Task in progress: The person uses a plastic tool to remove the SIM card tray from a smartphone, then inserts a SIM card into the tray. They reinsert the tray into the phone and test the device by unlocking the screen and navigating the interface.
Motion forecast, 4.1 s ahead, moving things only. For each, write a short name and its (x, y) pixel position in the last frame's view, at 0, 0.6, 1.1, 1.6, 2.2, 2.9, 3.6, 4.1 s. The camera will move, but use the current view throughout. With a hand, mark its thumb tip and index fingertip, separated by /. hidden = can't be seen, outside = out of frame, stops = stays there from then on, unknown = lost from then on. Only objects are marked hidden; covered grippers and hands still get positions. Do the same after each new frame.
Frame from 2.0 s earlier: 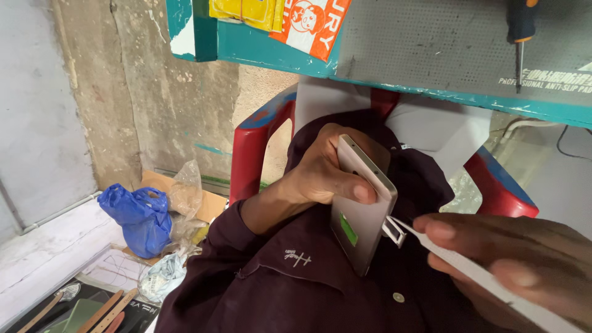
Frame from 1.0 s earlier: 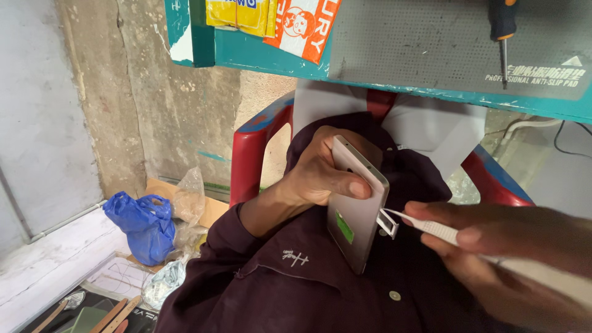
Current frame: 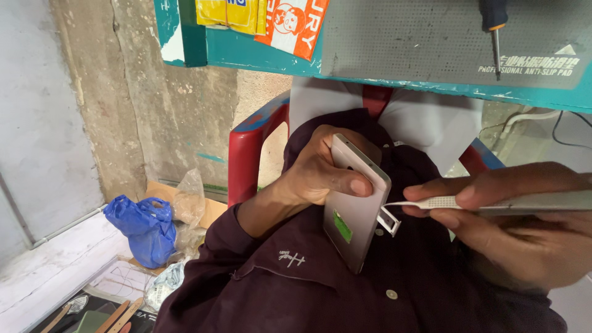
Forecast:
silver smartphone with green sticker: (355, 203) (357, 200) (358, 200) (355, 199) (361, 196) (365, 198) (334, 151) (340, 133)
metal tweezers: (504, 203) (514, 203) (519, 173) (563, 72) outside stops
silver SIM card tray: (388, 220) (398, 212) (396, 209) (394, 206) (399, 198) (407, 200) (453, 142) (433, 122)
small red SIM card: hidden hidden hidden hidden hidden hidden (448, 140) (427, 121)
left hand: (362, 190)/(369, 179) (374, 179)/(378, 165) (372, 175)/(376, 165) (371, 173)/(375, 164) (380, 174)/(381, 166) (383, 176)/(386, 166) (340, 109)/(340, 107) (342, 102)/(352, 97)
right hand: (458, 213)/(459, 192) (462, 216)/(447, 193) (472, 196)/(471, 175) outside (400, 199)/(405, 201) (408, 196)/(413, 204) (467, 131)/(450, 151) (444, 114)/(433, 106)

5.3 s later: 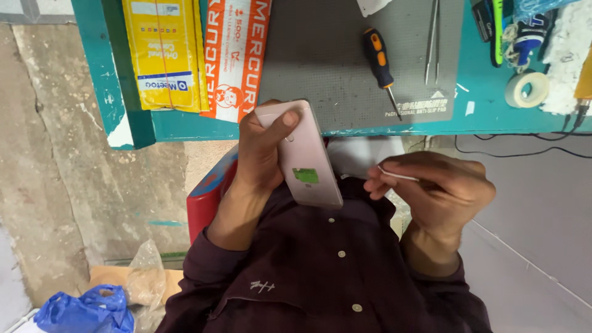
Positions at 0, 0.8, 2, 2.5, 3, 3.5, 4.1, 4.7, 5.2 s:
silver smartphone with green sticker: (301, 154) (304, 157) (312, 70) (322, 67) stops
silver SIM card tray: (398, 175) (408, 190) (414, 153) (419, 155) (397, 169) (390, 170) (394, 176) (392, 204) (384, 202)
left hand: (294, 111)/(296, 118) (296, 117)/(301, 117) (315, 21)/(292, 18) (320, 19)/(287, 2) (383, 172)/(396, 156) (378, 175)/(383, 161) (380, 179)/(390, 168) (389, 208)/(389, 196) (377, 205)/(374, 190)
right hand: (384, 162)/(390, 160) (390, 181)/(400, 174) (405, 150)/(419, 140) (415, 149)/(449, 140) (401, 153)/(422, 154) (404, 160)/(422, 160) (405, 164)/(423, 163) (392, 192)/(404, 193) (387, 198)/(402, 193)

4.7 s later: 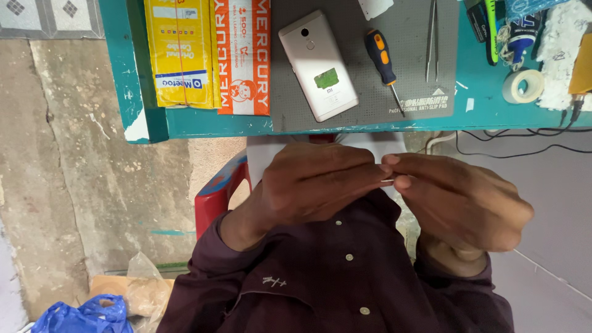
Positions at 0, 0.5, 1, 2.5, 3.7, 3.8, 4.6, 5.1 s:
silver smartphone with green sticker: (318, 67) (318, 67) (318, 67) (318, 67) (318, 67) (318, 67) (319, 62) (319, 135)
silver SIM card tray: (388, 179) (381, 178) (388, 163) (379, 132) (389, 144) (383, 131) (362, 67) (379, 122)
small red SIM card: hidden hidden hidden hidden hidden (374, 132) (353, 66) (351, 114)
left hand: (386, 183)/(385, 168) (375, 182)/(371, 166) (370, 171)/(375, 157) (360, 136)/(366, 140) (370, 150)/(379, 145) (352, 131)/(361, 124) (326, 76)/(291, 52) (307, 140)/(307, 142)
right hand: (388, 170)/(399, 170) (384, 174)/(397, 169) (373, 170)/(381, 159) (374, 137)/(376, 123) (382, 145)/(392, 139) (377, 130)/(386, 124) (362, 68)/(357, 63) (384, 124)/(378, 120)

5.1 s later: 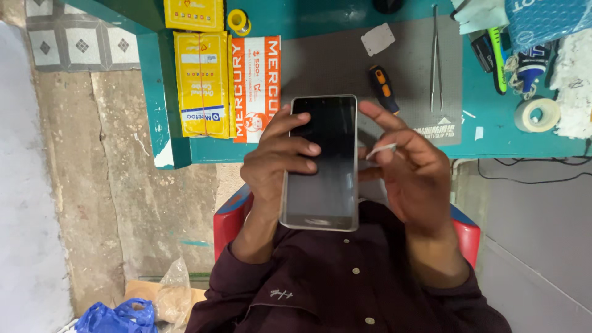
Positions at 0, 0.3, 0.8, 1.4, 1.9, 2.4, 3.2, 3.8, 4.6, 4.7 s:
silver smartphone with green sticker: (322, 162) (335, 168) (298, 174) (279, 181) (292, 171) (308, 165) (303, 169) (287, 148) (291, 125) (290, 125)
silver SIM card tray: (381, 150) (363, 172) (350, 193) (345, 215) (346, 206) (360, 177) (365, 175) (355, 165) (335, 145) (335, 144)
small red SIM card: (356, 139) (353, 172) hidden hidden hidden (352, 178) (357, 179) (347, 167) (330, 148) (330, 146)
left hand: (311, 165)/(312, 167) (324, 166)/(321, 170) (291, 185)/(316, 160) (278, 198)/(288, 163) (301, 184)/(314, 165) (311, 161)/(322, 140) (320, 175)/(323, 152) (321, 172)/(297, 136) (321, 147)/(315, 143) (321, 147)/(315, 143)
right hand: (386, 151)/(380, 148) (362, 178)/(362, 167) (345, 191)/(345, 178) (346, 217)/(374, 196) (354, 204)/(361, 194) (361, 180)/(364, 163) (355, 175)/(361, 167) (352, 165)/(356, 149) (343, 146)/(343, 136) (342, 144)/(343, 135)

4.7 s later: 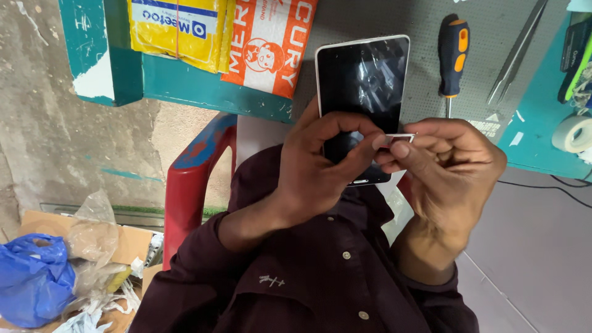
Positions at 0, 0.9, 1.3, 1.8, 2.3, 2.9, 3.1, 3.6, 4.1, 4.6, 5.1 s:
silver smartphone with green sticker: (361, 109) (365, 124) (364, 124) (362, 126) (372, 149) (332, 121) (324, 124) (321, 127) (353, 105) (386, 142) (365, 131)
silver SIM card tray: (398, 141) (392, 145) (403, 147) (398, 149) (404, 174) (421, 197) (420, 189) (421, 182) (438, 171) (420, 180) (408, 161)
small red SIM card: (390, 142) (378, 144) (386, 145) (379, 148) hidden hidden hidden hidden hidden hidden hidden
left hand: (382, 142)/(372, 134) (363, 139)/(363, 136) (372, 142)/(372, 140) (369, 146)/(365, 138) (369, 166)/(369, 158) (334, 143)/(330, 129) (326, 142)/(323, 141) (330, 148)/(327, 146) (366, 133)/(369, 114) (395, 181)/(396, 162) (385, 161)/(382, 147)
right hand: (404, 140)/(409, 129) (392, 155)/(415, 127) (396, 151)/(418, 128) (386, 157)/(410, 126) (389, 177)/(391, 174) (395, 194)/(405, 183) (391, 190)/(396, 178) (394, 184)/(398, 175) (420, 157)/(423, 157) (397, 167)/(413, 169) (414, 162)/(428, 141)

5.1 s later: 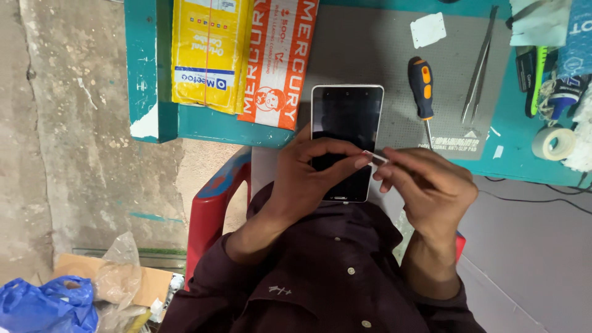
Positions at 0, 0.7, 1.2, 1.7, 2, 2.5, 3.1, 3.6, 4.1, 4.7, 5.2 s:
silver smartphone with green sticker: (345, 142) (344, 140) (344, 105) (350, 92) (346, 89) stops
silver SIM card tray: (376, 157) (373, 150) (395, 103) (399, 100) (395, 99) (395, 103) (401, 107) stops
small red SIM card: hidden (363, 149) (364, 103) (368, 81) (353, 79) (360, 100) (381, 145) (391, 154) (396, 157) (393, 157) (391, 161)
left hand: (362, 163)/(358, 153) (360, 152)/(358, 145) (361, 110)/(357, 104) (365, 87)/(358, 80) (352, 86)/(344, 84) (357, 108)/(352, 99) (371, 151)/(378, 143) (383, 159)/(389, 153) (384, 165)/(390, 154) stops
right hand: (386, 164)/(394, 146) (390, 149)/(395, 134) (404, 105)/(410, 98) (409, 100)/(418, 91) (394, 106)/(403, 94) (390, 108)/(399, 100) (397, 150)/(399, 143) (404, 160)/(413, 141) (402, 163)/(431, 129) (399, 161)/(424, 132) (398, 162)/(422, 147)

